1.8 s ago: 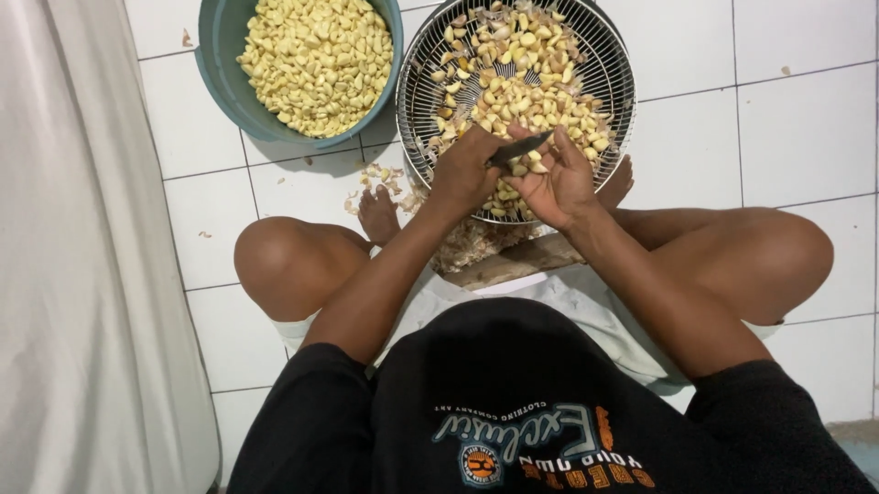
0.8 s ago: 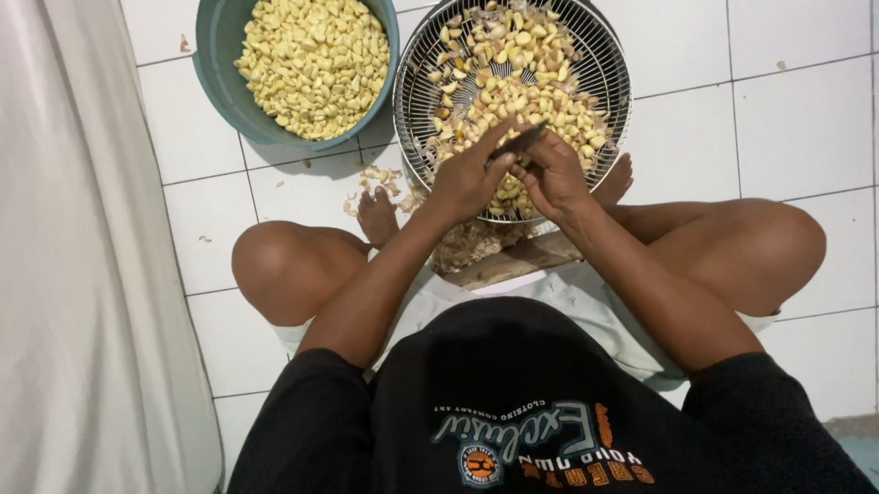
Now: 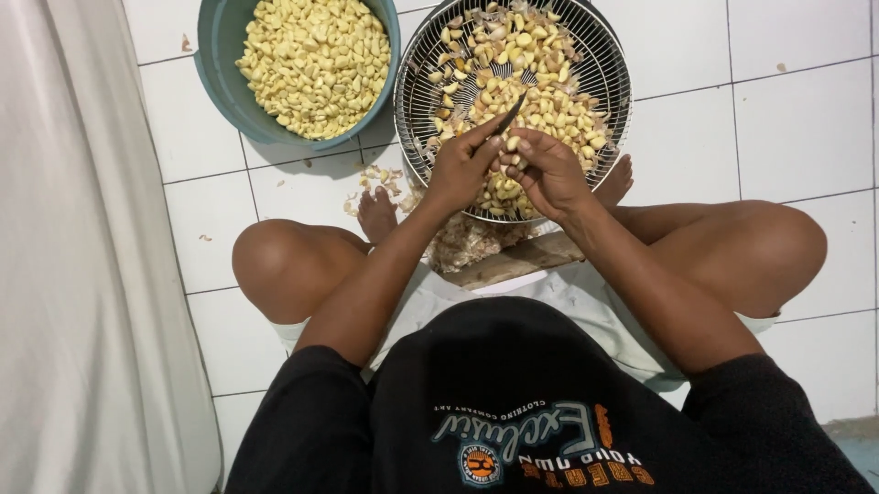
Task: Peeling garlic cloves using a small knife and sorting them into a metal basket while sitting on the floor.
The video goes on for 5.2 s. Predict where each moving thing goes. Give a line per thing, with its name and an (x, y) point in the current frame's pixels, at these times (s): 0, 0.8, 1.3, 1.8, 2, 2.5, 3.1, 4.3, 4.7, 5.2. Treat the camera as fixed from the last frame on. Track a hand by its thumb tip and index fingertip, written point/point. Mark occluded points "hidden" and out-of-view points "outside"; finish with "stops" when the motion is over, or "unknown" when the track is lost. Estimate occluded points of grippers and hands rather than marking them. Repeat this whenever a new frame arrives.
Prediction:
small dark knife: (505, 121) (518, 150) (512, 137) (498, 140) (529, 175) (482, 134) (522, 143) (512, 131) (510, 138) (510, 125)
handful of garlic cloves: (512, 154) (526, 157) (519, 152) (529, 147) (516, 149) (508, 160) (529, 163) (518, 158) (519, 156) (511, 148)
left hand: (493, 140)/(502, 117) (511, 168)/(516, 138) (498, 152)/(507, 136) (512, 152)/(502, 113) (518, 181)/(526, 163) (503, 140)/(499, 148) (510, 161)/(518, 125) (501, 148)/(512, 117) (501, 154)/(512, 118) (488, 141)/(505, 118)
right hand: (519, 144)/(513, 135) (511, 149)/(521, 129) (507, 149)/(520, 132) (579, 115)/(525, 113) (568, 122)/(501, 122) (506, 154)/(503, 134) (531, 140)/(532, 138) (513, 136)/(513, 136) (508, 143)/(515, 135) (514, 136)/(516, 131)

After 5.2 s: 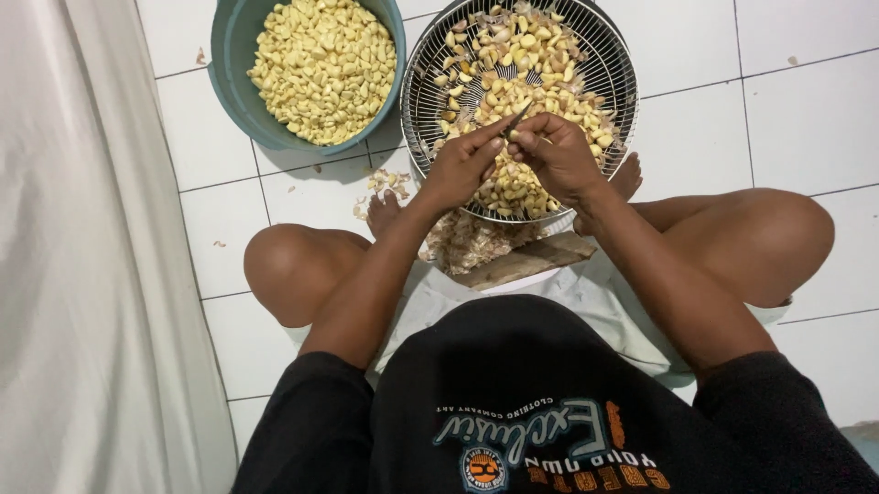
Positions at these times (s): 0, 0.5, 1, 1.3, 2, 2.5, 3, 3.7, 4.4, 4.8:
small dark knife: (514, 123) (513, 128) (483, 110) (475, 101) (352, 70) (372, 71) (375, 71) (384, 71) (536, 156) (527, 148)
handful of garlic cloves: (516, 147) (518, 150) (527, 151) (543, 166) hidden hidden hidden hidden (574, 155) (544, 169)
left hand: (493, 140)/(509, 116) (498, 148)/(509, 120) (477, 124)/(451, 89) (468, 121)/(474, 82) (362, 92)/(336, 58) (379, 98)/(360, 62) (383, 96)/(364, 62) (389, 100)/(376, 65) (530, 173)/(534, 129) (519, 163)/(524, 125)
right hand: (519, 135)/(520, 129) (513, 137)/(518, 138) (529, 134)/(511, 122) (541, 146)/(541, 143) (464, 192)/(444, 170) (503, 160)/(504, 154) (468, 226)/(462, 220) (535, 160)/(536, 147) (570, 118)/(565, 115) (540, 138)/(543, 136)

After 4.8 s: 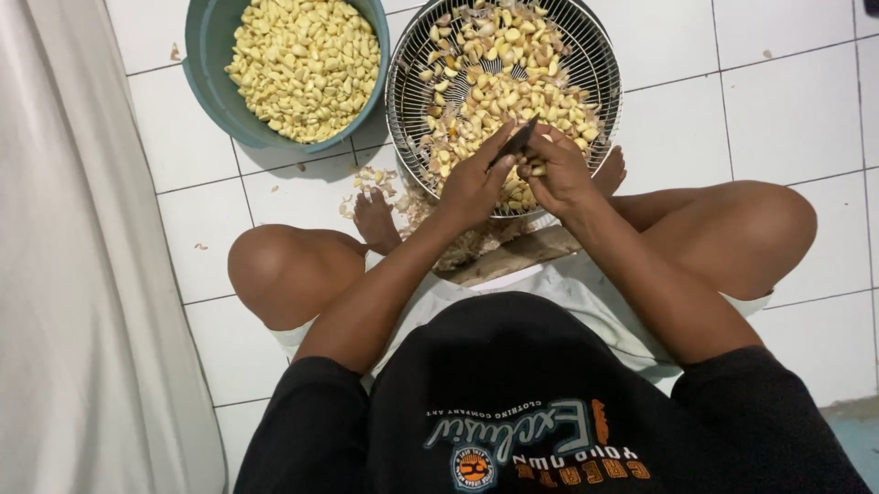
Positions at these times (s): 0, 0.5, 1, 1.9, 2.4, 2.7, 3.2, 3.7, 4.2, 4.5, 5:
small dark knife: (514, 143) (507, 130) (499, 137) (492, 126) (495, 154) (490, 164) (506, 145) (515, 151) (499, 133) (489, 150) (495, 152)
handful of garlic cloves: (530, 163) (521, 152) (516, 145) (515, 149) (539, 149) (525, 153) (528, 156) (530, 161) (523, 160) (524, 164) (533, 153)
left hand: (507, 157)/(510, 120) (496, 142)/(506, 118) (494, 145)/(509, 130) (485, 140)/(493, 119) (488, 167)/(485, 149) (497, 160)/(504, 130) (499, 153)/(510, 126) (511, 167)/(514, 131) (490, 149)/(496, 124) (498, 147)/(502, 147) (494, 159)/(493, 149)
right hand: (526, 133)/(528, 131) (516, 134)/(524, 129) (518, 140)/(524, 133) (518, 138)/(515, 140) (538, 125)/(531, 109) (524, 136)/(514, 112) (523, 126)/(509, 116) (531, 128)/(520, 122) (524, 135)/(515, 130) (525, 126)/(500, 139) (536, 129)/(519, 125)

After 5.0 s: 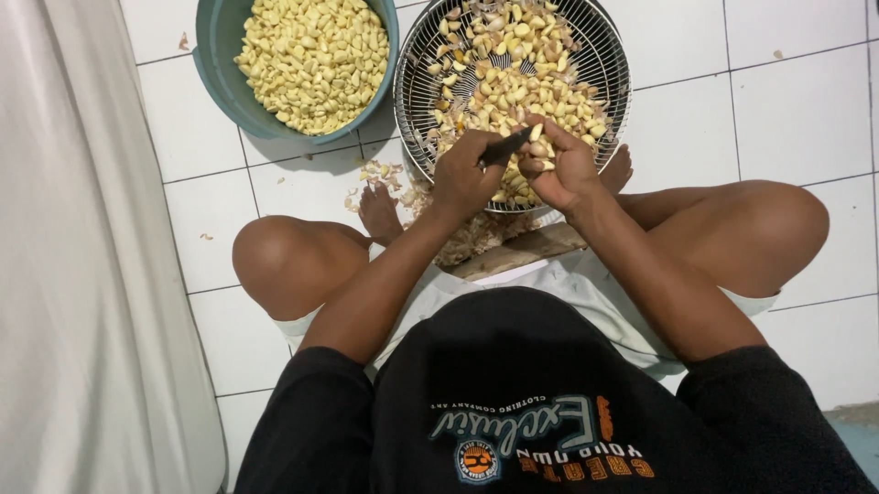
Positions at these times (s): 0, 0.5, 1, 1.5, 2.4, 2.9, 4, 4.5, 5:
small dark knife: (504, 145) (499, 155) (507, 135) (533, 140) (526, 139) (531, 138) (504, 143) (487, 121) (522, 160)
handful of garlic cloves: (541, 148) (535, 155) (531, 153) (540, 166) (536, 163) (537, 164) (528, 155) (535, 149) (523, 143)
left hand: (503, 153)/(502, 142) (522, 159)/(515, 166) (505, 158)/(502, 145) (517, 158)/(525, 122) (516, 155)/(524, 120) (515, 154)/(526, 123) (501, 145)/(509, 128) (482, 127)/(488, 110) (516, 178)/(520, 147)
right hand: (545, 124)/(528, 120) (539, 126)/(528, 129) (510, 149)/(512, 145) (530, 124)/(528, 127) (526, 131)/(528, 130) (528, 135)/(527, 129) (527, 126)/(517, 125) (547, 120)/(523, 119) (565, 106)/(511, 117)

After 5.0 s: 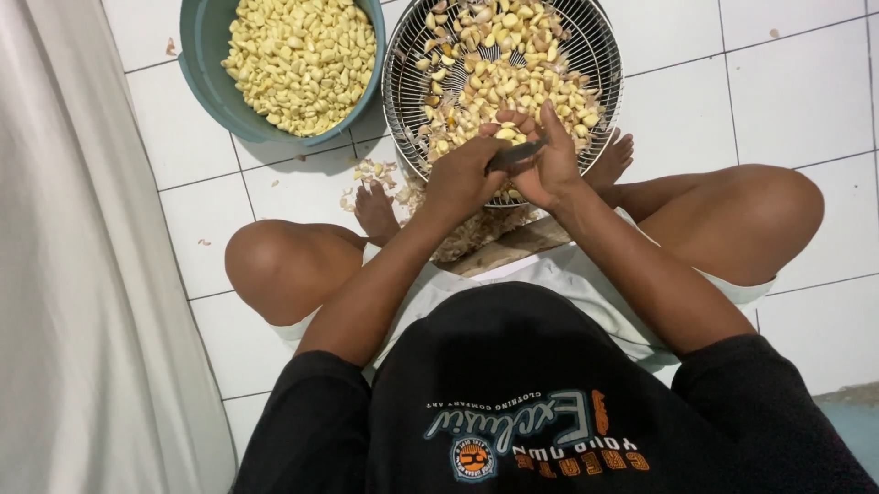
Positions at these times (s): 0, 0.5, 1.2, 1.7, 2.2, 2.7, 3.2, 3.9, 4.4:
small dark knife: (512, 155) (477, 119) (522, 136) (485, 106) (496, 114) (481, 114) (490, 133) (502, 145) (489, 138)
handful of garlic cloves: (512, 137) (501, 149) (522, 154) (501, 140) (505, 140) (506, 144) (523, 132) (520, 141) (510, 162)
left hand: (507, 173)/(510, 141) (487, 138)/(486, 126) (506, 155)/(512, 127) (475, 124)/(480, 105) (482, 133)/(486, 114) (479, 128)/(479, 104) (503, 149)/(493, 133) (494, 158)/(502, 136) (491, 151)/(498, 132)
right hand: (553, 98)/(499, 112) (509, 127)/(496, 128) (517, 122)/(519, 127) (505, 131)/(498, 117) (509, 129)/(505, 120) (511, 134)/(500, 120) (547, 108)/(516, 99) (529, 118)/(499, 104) (507, 134)/(495, 131)

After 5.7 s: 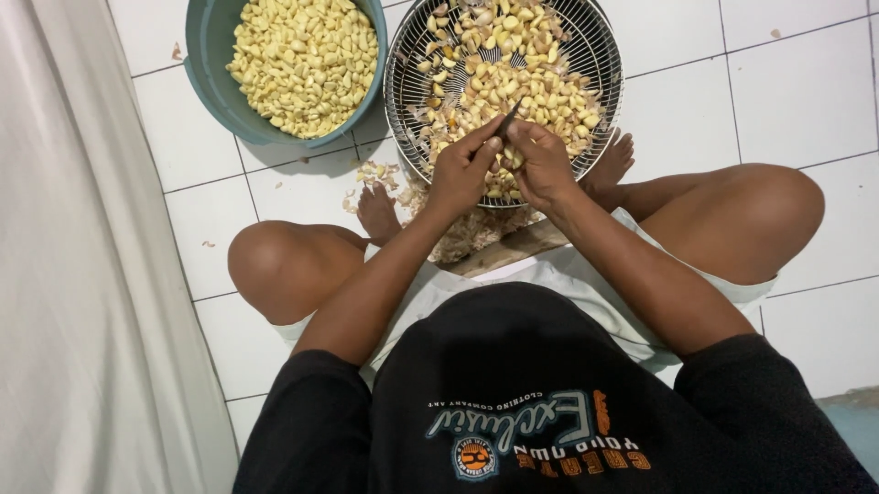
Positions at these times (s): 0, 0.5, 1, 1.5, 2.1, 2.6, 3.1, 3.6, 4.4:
small dark knife: (504, 125) (509, 140) (487, 116) (504, 123) (497, 124) (479, 113) (502, 149) (492, 137) (466, 119)
handful of garlic cloves: (512, 155) (519, 158) (512, 150) (516, 142) (519, 143) (524, 143) (523, 139) (515, 147) (520, 147)
left hand: (493, 139)/(499, 116) (506, 155)/(498, 113) (481, 128)/(489, 99) (491, 139)/(498, 117) (487, 134)/(492, 113) (474, 129)/(476, 109) (505, 160)/(503, 131) (491, 146)/(497, 137) (475, 136)/(473, 122)
right hand: (508, 128)/(503, 127) (508, 126)/(506, 120) (502, 132)/(500, 122) (504, 126)/(514, 112) (512, 130)/(511, 113) (525, 126)/(511, 114) (550, 99)/(500, 95) (538, 107)/(488, 103) (518, 144)/(500, 117)

